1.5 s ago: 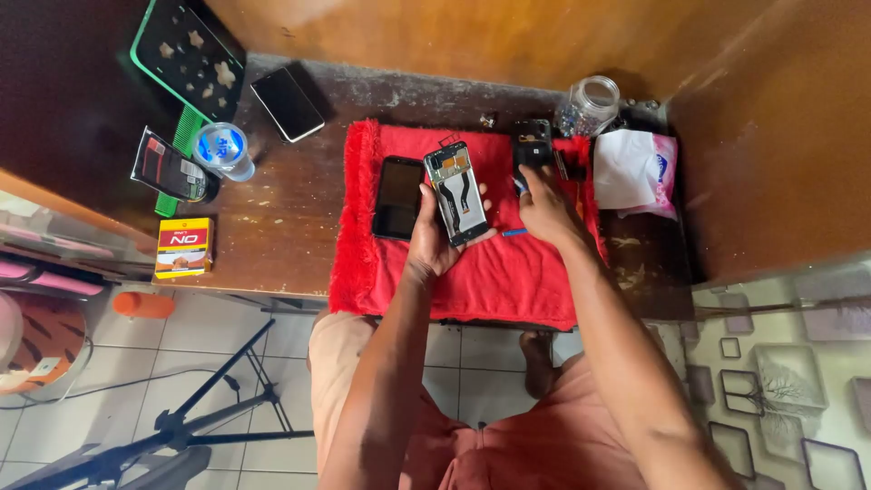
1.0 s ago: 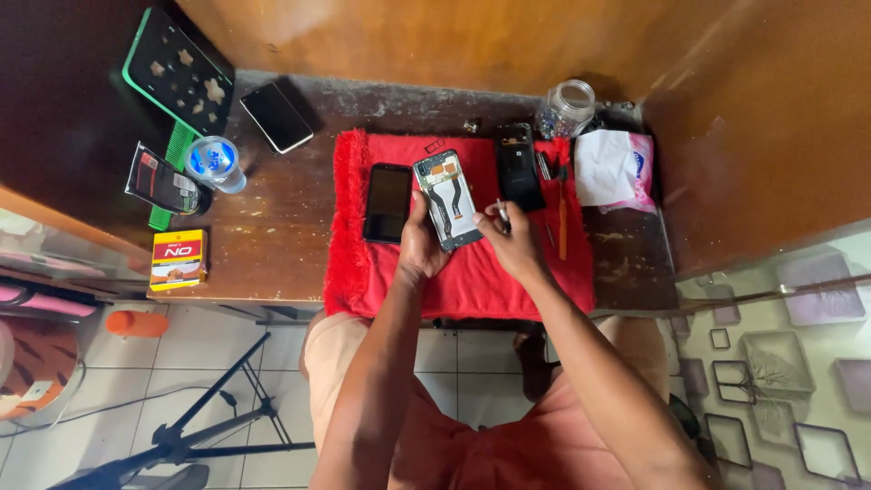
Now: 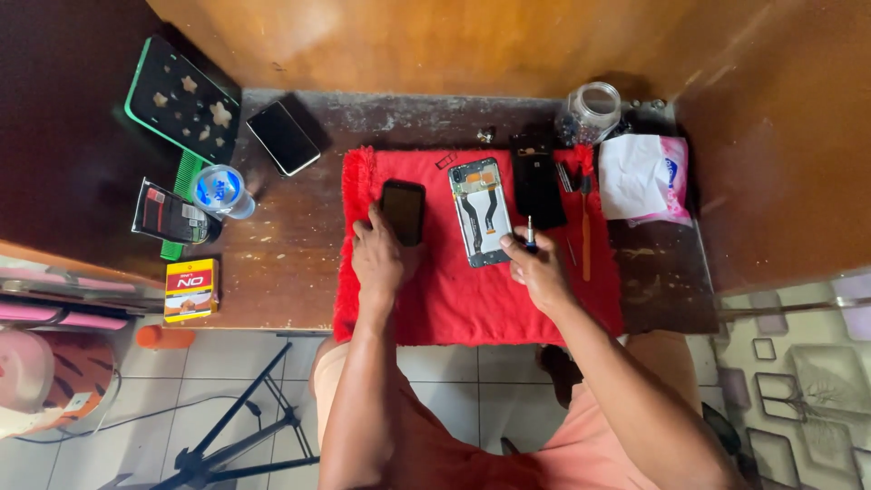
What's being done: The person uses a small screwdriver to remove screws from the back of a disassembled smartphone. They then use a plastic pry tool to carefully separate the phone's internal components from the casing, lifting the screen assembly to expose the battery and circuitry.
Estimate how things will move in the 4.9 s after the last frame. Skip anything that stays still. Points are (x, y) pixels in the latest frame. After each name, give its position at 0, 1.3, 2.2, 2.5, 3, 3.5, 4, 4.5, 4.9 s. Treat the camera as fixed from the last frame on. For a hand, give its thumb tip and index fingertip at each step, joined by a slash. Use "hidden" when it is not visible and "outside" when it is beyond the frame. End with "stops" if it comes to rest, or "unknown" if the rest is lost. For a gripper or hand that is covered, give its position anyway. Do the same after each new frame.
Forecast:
opened smartphone with exposed internals: (482, 212) (468, 210) (481, 201) (455, 196) (438, 188) (443, 190) (464, 201) stops
black smartphone: (400, 215) (333, 229) (321, 236) stops
small blue-handled screwdriver: (531, 238) (517, 234) (526, 235) (520, 226) (510, 231) stops
left hand: (395, 246)/(372, 202) (349, 255)/(310, 225) (481, 221)/(462, 199) (476, 216)/(467, 197) (461, 204)/(454, 189) (466, 205)/(460, 193) (479, 216)/(480, 204) (480, 212)/(485, 208) (486, 210)/(488, 213)
right hand: (501, 240)/(505, 233) (490, 236)/(491, 235) (500, 233)/(499, 228) (499, 228)/(510, 204) (501, 230)/(494, 215) (500, 228)/(494, 219) (507, 222)/(511, 256) (510, 229)/(505, 240) (511, 229)/(505, 233)

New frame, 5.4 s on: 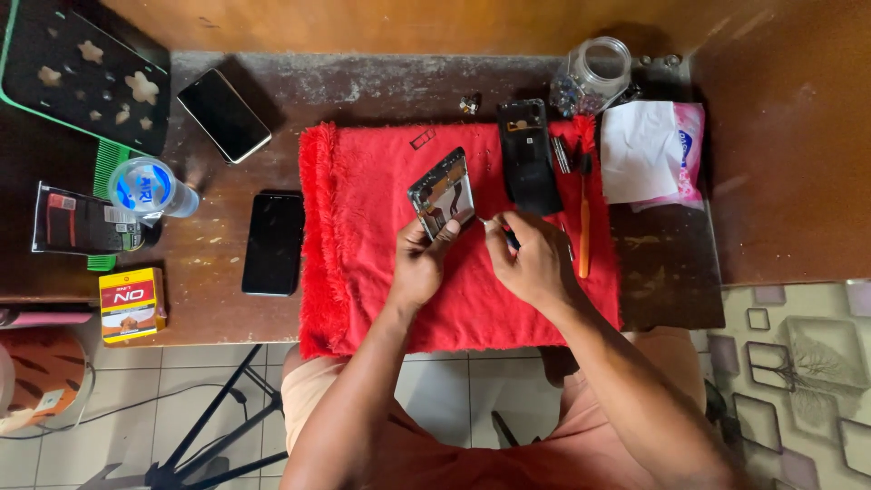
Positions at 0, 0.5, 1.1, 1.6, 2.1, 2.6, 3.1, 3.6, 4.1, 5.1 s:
opened smartphone with exposed internals: (442, 195) (444, 196) (436, 189) (428, 185) (424, 184) (422, 188) (423, 187) (422, 185) (424, 186) (414, 183)
small blue-handled screwdriver: (505, 233) (499, 231) (500, 229) (495, 223) (491, 225) (496, 229) (493, 225) (493, 224) (492, 227) (513, 213)
left hand: (470, 212)/(466, 231) (469, 215)/(464, 232) (458, 212)/(460, 213) (450, 214)/(451, 201) (449, 210)/(447, 197) (447, 211)/(442, 199) (448, 209)/(442, 196) (446, 210)/(441, 198) (449, 208)/(445, 197) (436, 208)/(432, 196)
right hand: (493, 226)/(491, 226) (507, 222)/(503, 231) (491, 229)/(490, 219) (493, 220)/(497, 213) (499, 223)/(495, 214) (487, 229)/(489, 214) (492, 227)/(488, 213) (489, 228)/(489, 211) (482, 233)/(484, 218) (504, 214)/(514, 208)

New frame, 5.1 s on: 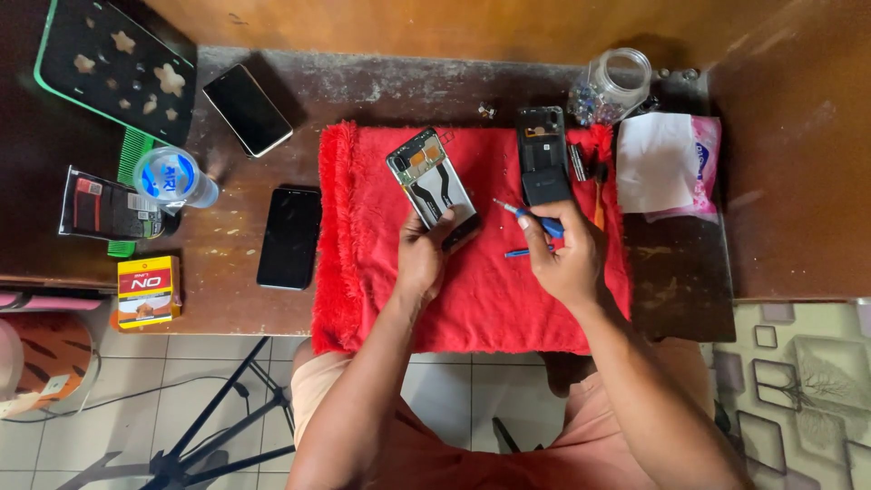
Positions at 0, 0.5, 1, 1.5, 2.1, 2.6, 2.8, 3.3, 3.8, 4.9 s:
opened smartphone with exposed internals: (433, 185) (422, 187) (415, 187) (412, 184) (415, 184) (421, 183) (423, 187) (425, 182) (429, 181) (436, 182)
small blue-handled screwdriver: (529, 218) (537, 196) (513, 168) (508, 149) (514, 144) (510, 244) (515, 249) (509, 240) (511, 236) (516, 231)
left hand: (453, 210)/(449, 198) (447, 203)/(441, 190) (438, 203)/(432, 189) (435, 202)/(429, 189) (439, 200)/(433, 184) (471, 224)/(445, 193) (476, 230)/(449, 197) (477, 227)/(456, 200) (477, 227)/(461, 201) (478, 224)/(464, 197)
right hand: (521, 219)/(531, 213) (546, 212)/(544, 179) (510, 166)/(508, 159) (510, 152)/(509, 147) (514, 143)/(511, 136) (504, 253)/(491, 235) (506, 250)/(499, 232) (496, 238)/(497, 230) (498, 234)/(498, 229) (510, 228)/(511, 226)

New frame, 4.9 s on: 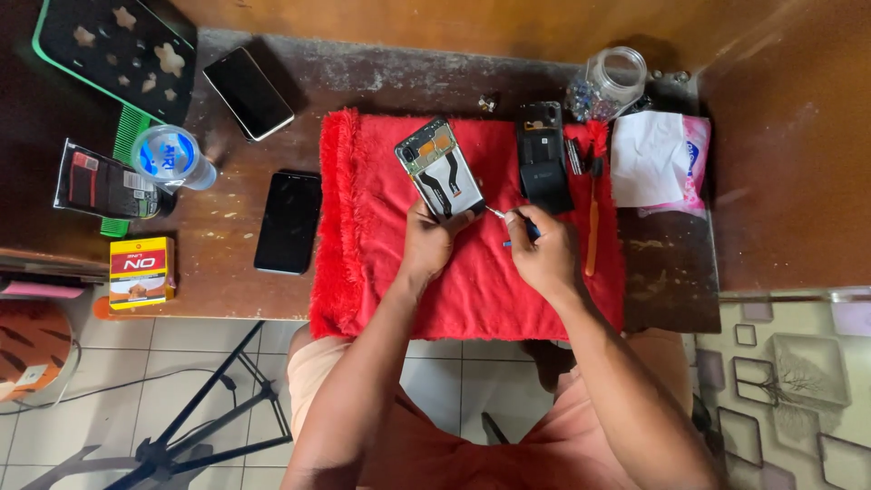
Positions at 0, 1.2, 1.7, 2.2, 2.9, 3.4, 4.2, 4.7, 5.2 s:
opened smartphone with exposed internals: (438, 171) (451, 177) (458, 183) (458, 182) (449, 173) stops
small blue-handled screwdriver: (516, 222) (504, 226) (505, 225) (498, 224) (510, 227) stops
left hand: (478, 214)/(465, 187) (485, 215)/(478, 191) (486, 215)/(487, 196) (487, 215)/(489, 200) (482, 213)/(478, 198) stops
right hand: (510, 218)/(510, 216) (498, 229)/(501, 228) (496, 230)/(500, 227) (496, 235)/(498, 220) (500, 227)/(500, 218) (496, 224)/(499, 218) (501, 223)/(501, 218) (508, 218)/(509, 219) (499, 220)/(509, 213)

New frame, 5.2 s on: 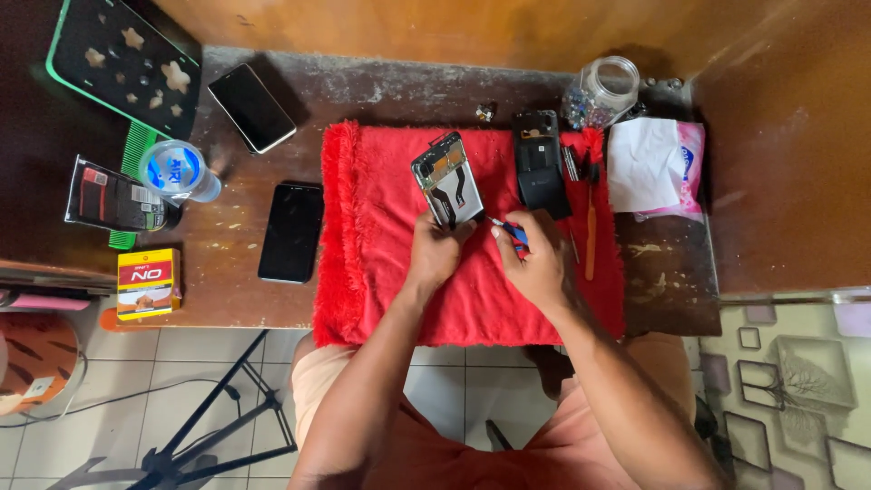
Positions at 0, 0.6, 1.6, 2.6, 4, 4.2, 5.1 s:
right hand: (497, 227)/(506, 219) (501, 228)/(504, 223) (499, 230)/(500, 225) (504, 227)/(506, 218) (507, 230)/(515, 220) (501, 230)/(506, 225) (507, 237)/(527, 224)

